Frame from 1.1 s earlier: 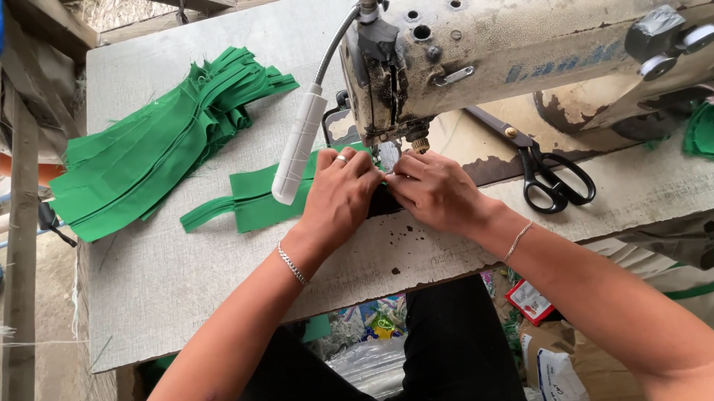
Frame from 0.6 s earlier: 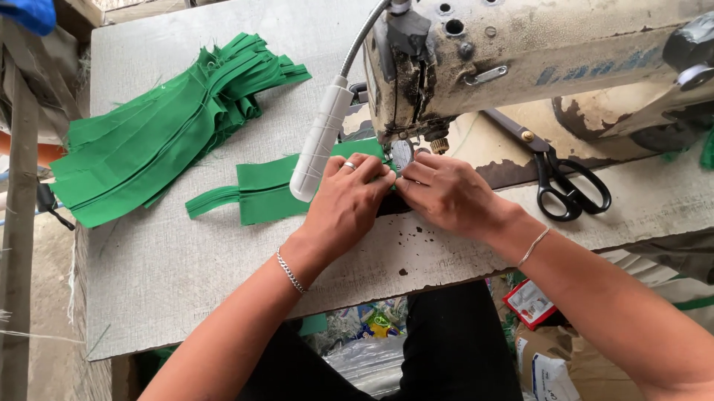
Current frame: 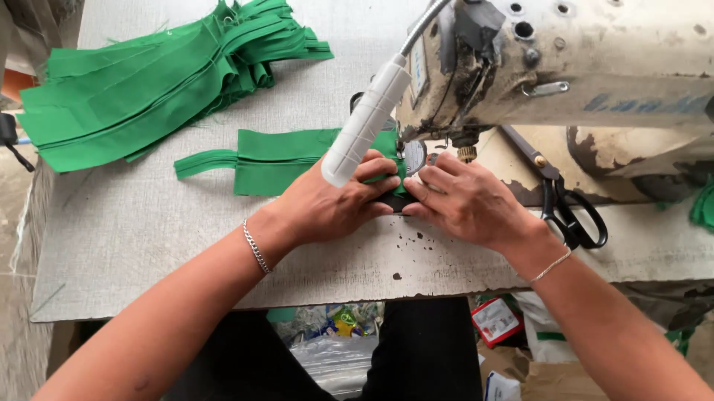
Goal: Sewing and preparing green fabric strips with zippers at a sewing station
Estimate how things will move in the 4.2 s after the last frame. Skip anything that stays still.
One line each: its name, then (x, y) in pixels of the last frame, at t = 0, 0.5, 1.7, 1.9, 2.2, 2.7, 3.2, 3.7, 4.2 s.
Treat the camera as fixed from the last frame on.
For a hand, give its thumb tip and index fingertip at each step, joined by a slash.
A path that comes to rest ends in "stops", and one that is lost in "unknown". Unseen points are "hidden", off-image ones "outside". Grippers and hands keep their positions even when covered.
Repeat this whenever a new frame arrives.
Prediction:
left hand: (395, 211)/(399, 183) (393, 209)/(401, 175) (410, 190)/(397, 165) (411, 166)/(397, 162) (409, 163)/(401, 165) (383, 157)/(389, 170) (391, 176)/(391, 178) (394, 182)/(390, 177) (405, 182)/(396, 170)
right hand: (402, 208)/(410, 185) (410, 204)/(408, 172) (413, 165)/(412, 158) (415, 162)/(416, 162) (411, 169)/(412, 168) (411, 174)/(413, 174) (412, 178)/(412, 176) (410, 183)/(408, 176) (410, 177)/(413, 172)

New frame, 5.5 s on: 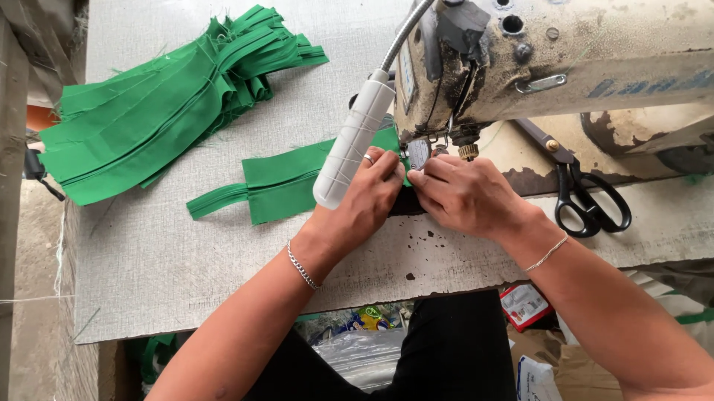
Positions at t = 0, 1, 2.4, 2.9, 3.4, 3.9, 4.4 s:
green fabric strip with zipper: (307, 176) (303, 173) (303, 171) (302, 160) (303, 163) (304, 170) (305, 164)
left hand: (383, 162)/(372, 152) (391, 164)/(393, 165) (400, 168)/(399, 166) (393, 165)/(390, 168) (410, 165)/(401, 170) (406, 171)/(401, 173) (392, 171)/(389, 180)
right hand: (412, 183)/(412, 181) (410, 181)/(410, 169) (413, 178)/(403, 166) (410, 169)/(411, 168) (419, 167)/(418, 166) (415, 171)/(420, 173) (424, 185)/(413, 175)

